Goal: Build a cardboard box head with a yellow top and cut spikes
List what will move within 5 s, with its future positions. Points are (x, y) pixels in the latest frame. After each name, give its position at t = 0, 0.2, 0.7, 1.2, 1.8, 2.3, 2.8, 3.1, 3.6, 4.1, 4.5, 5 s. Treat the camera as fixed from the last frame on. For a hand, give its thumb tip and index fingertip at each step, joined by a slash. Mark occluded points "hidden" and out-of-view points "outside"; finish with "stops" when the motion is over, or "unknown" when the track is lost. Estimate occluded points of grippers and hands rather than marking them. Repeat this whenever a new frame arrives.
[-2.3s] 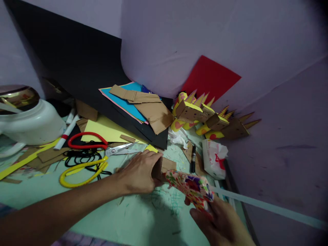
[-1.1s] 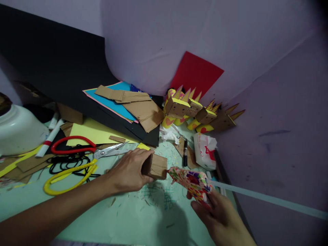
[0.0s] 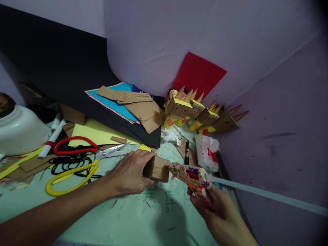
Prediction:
colorful patterned glue gun: (194, 178) (190, 177) (185, 175) (184, 178) (188, 162) (180, 158) (183, 157) stops
yellow paper square: (145, 148) (145, 148) (145, 148) (145, 148) (145, 148) (144, 153) (140, 148) (153, 162) (168, 164) (163, 163) stops
left hand: (151, 180)/(158, 155) (152, 179)/(159, 155) (152, 180)/(160, 160) (154, 180)/(159, 158) (150, 174)/(151, 143) (143, 147)/(142, 143) (144, 140)/(140, 141) (156, 150)/(151, 153) (164, 167)/(158, 172) (162, 159)/(156, 166) (160, 160)/(154, 167) (161, 155)/(153, 162)
right hand: (189, 193)/(185, 192) (186, 192)/(183, 191) (183, 190)/(179, 192) (181, 195)/(178, 195) (186, 172)/(183, 168) (184, 165)/(183, 165) (194, 162)/(188, 164) (172, 163)/(167, 168) (177, 164)/(177, 168) (171, 162)/(169, 167) (170, 162)/(172, 168) (172, 163)/(171, 168)

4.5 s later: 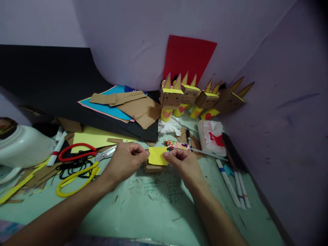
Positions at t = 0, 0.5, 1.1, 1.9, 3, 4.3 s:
small cardboard box: (154, 167) (154, 167) (154, 167) (154, 167) (155, 165) (148, 164)
right hand: (162, 153)/(167, 160) (163, 154)/(164, 159) (163, 154)/(164, 159) (161, 157)/(164, 163) (157, 160)/(166, 164) (149, 189)/(146, 159)

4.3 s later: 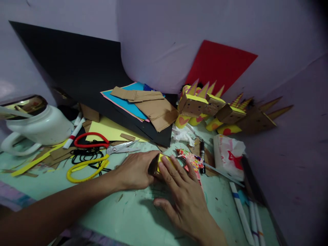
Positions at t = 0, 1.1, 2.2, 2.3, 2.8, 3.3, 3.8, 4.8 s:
small cardboard box: (158, 168) (163, 168) (163, 168) (163, 168) (164, 168) (166, 168) (165, 168) (170, 164)
yellow paper square: (163, 161) (165, 163) (165, 165) (165, 165) (164, 164) (167, 163) (166, 163) (172, 159)
left hand: (159, 177)/(163, 161) (160, 178)/(163, 162) (156, 179)/(162, 160) (156, 179)/(163, 160) (149, 175)/(147, 165) (151, 183)/(154, 174) (160, 184)/(170, 160) (161, 177)/(165, 152)
right hand: (156, 196)/(158, 163) (161, 192)/(163, 166) (193, 180)/(200, 157) (175, 181)/(187, 155) (171, 187)/(176, 175) (175, 191)/(178, 180) (169, 187)/(176, 156) (162, 177)/(181, 157)

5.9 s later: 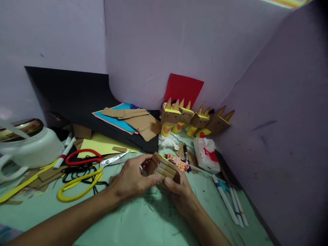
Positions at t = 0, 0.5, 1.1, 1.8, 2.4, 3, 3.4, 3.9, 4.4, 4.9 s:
small cardboard box: (164, 169) (160, 168) (163, 168) (159, 169) (153, 169) (153, 169) (153, 169) (153, 169) (153, 169) (155, 170)
yellow paper square: (167, 161) (162, 162) (163, 162) (164, 162) (154, 166) (154, 166) (154, 166) (154, 166) (154, 166) (157, 168)
crumpled white tissue: (169, 141) (169, 141) (169, 141) (169, 141) (169, 141) (153, 128) (88, 128) (87, 134) (85, 140) (85, 140)
left hand: (159, 175)/(157, 160) (148, 165)/(150, 168) (134, 147)/(131, 161) (136, 144)/(136, 144) (135, 143)/(135, 143) (134, 135)/(141, 137) (84, 130)/(82, 130) (94, 131)/(94, 130) (146, 182)/(141, 155) (149, 175)/(149, 157)
right hand: (165, 180)/(161, 160) (155, 181)/(163, 160) (165, 174)/(164, 161) (155, 180)/(165, 161) (182, 154)/(179, 153) (160, 134)/(155, 132) (158, 151)/(153, 138) (199, 177)/(196, 172) (192, 180)/(194, 173) (185, 181)/(187, 178)

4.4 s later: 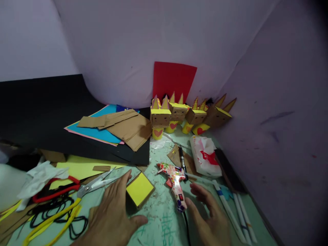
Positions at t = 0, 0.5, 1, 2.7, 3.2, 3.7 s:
small cardboard box: (139, 191) (144, 192) (145, 191) (159, 186) stops
colorful patterned glue gun: (173, 176) (174, 173) (180, 164) (175, 161) stops
yellow paper square: (140, 189) (145, 191) (145, 190) (159, 183) stops
left hand: (134, 208)/(127, 173) (137, 200)/(136, 176) (140, 201)/(137, 173) unknown
right hand: (188, 197)/(192, 185) (180, 198)/(182, 193) (186, 187)/(190, 199) (232, 194)/(234, 186) (235, 197)/(246, 201) (239, 198)/(234, 188)

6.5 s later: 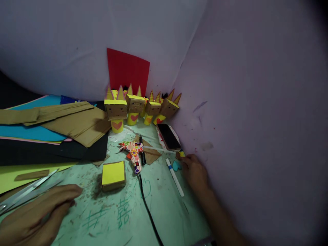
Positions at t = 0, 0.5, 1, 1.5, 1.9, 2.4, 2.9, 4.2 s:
dark blue paper triangle: hidden hidden hidden hidden hidden (172, 174) (117, 203) (120, 203)
small yellow paper piece: (182, 154) hidden hidden hidden hidden (178, 183) (152, 218) (167, 207)
right hand: (185, 164)/(180, 159) (183, 158)/(179, 158) (182, 159)/(179, 157) (180, 161)/(180, 160) (182, 160)/(180, 158) (179, 175)/(176, 176) (151, 205)/(149, 205) (170, 211)/(165, 210)

